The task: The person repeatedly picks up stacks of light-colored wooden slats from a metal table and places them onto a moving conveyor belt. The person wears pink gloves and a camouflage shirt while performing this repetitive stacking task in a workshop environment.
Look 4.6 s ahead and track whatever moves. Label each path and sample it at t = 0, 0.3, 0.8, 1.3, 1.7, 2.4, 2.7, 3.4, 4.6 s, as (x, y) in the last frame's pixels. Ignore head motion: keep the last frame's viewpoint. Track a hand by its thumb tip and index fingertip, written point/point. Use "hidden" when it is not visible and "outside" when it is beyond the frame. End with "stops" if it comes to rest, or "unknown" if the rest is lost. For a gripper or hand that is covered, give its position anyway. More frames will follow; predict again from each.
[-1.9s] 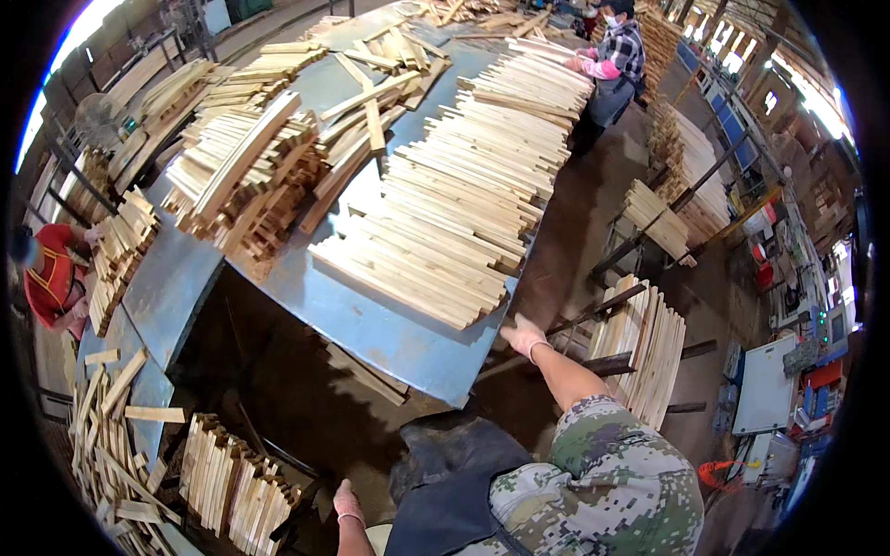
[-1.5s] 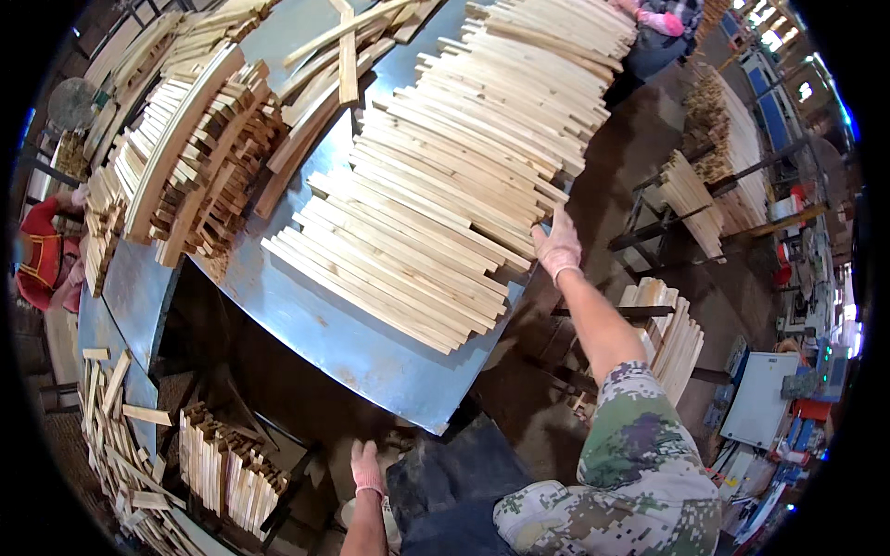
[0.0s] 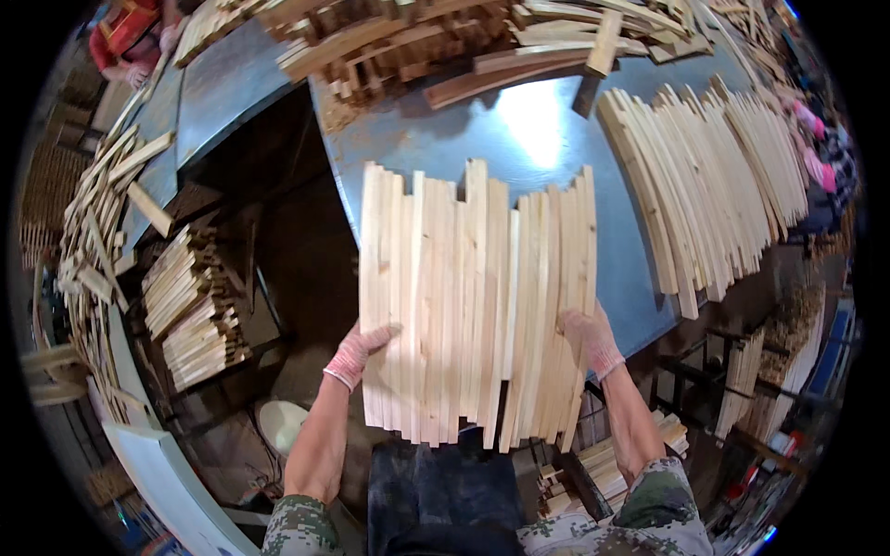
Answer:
wide batch of light wooden slats: (477, 309) (452, 358) (273, 474) (251, 540) (259, 547) outside outside outside outside
left hand: (393, 332)/(390, 313) (389, 394)/(393, 371) (267, 521)/(262, 487) outside outside outside outside outside outside
right hand: (567, 313)/(565, 294) (562, 351)/(558, 340) (408, 434)/(396, 394) (212, 518)/(216, 518) (211, 531)/(209, 525) outside outside outside outside

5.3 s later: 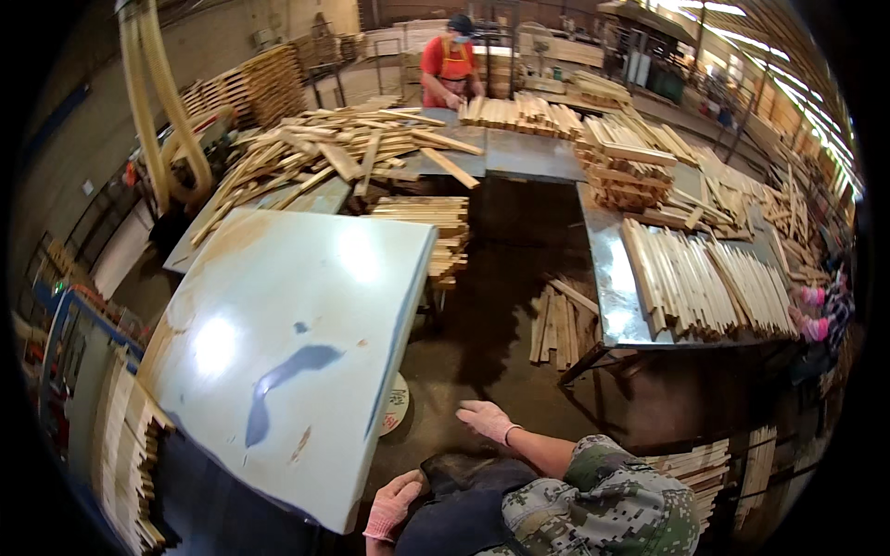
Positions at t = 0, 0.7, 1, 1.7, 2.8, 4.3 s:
left hand: (417, 484)/(420, 475) (505, 386)/(493, 384) (523, 337)/(512, 339) (510, 266)/(502, 275) (486, 205)/(485, 213) (527, 136)/(523, 142)
right hand: (459, 414)/(459, 407) (554, 429)/(552, 433) (560, 417)/(556, 417) (557, 326)/(558, 338) (541, 206)/(543, 215) (574, 127)/(579, 130)

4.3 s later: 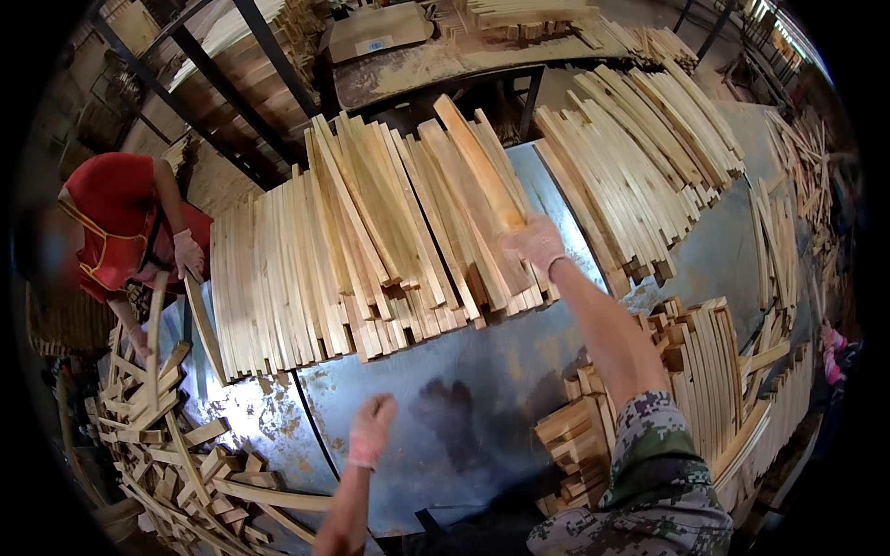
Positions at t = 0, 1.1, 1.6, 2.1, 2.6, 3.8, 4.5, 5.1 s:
single wooden slat: (480, 164) (444, 194) (450, 197) hidden hidden (453, 193) (453, 193) hidden
small bundle of wooden slats: (350, 206) (349, 203) (365, 228) (527, 325) (706, 446) (731, 449) (731, 449) hidden
medium stack of wooden slats: (399, 208) (399, 208) (399, 208) (399, 208) (399, 208) (399, 208) (381, 206) (404, 356)
left hand: (393, 403)/(390, 398) (393, 263)/(349, 243) (393, 320)/(361, 307) (440, 431)/(435, 393) (632, 503)/(629, 480) (403, 408)/(384, 394) (369, 284)/(338, 280) (381, 403)/(374, 406)
right hand: (507, 239)/(521, 227) (476, 272)/(488, 249) (478, 273)/(496, 248) (489, 380)/(543, 314) (682, 531)/(722, 519) (484, 295)/(502, 275) (436, 245)/(461, 242) (466, 373)/(486, 378)

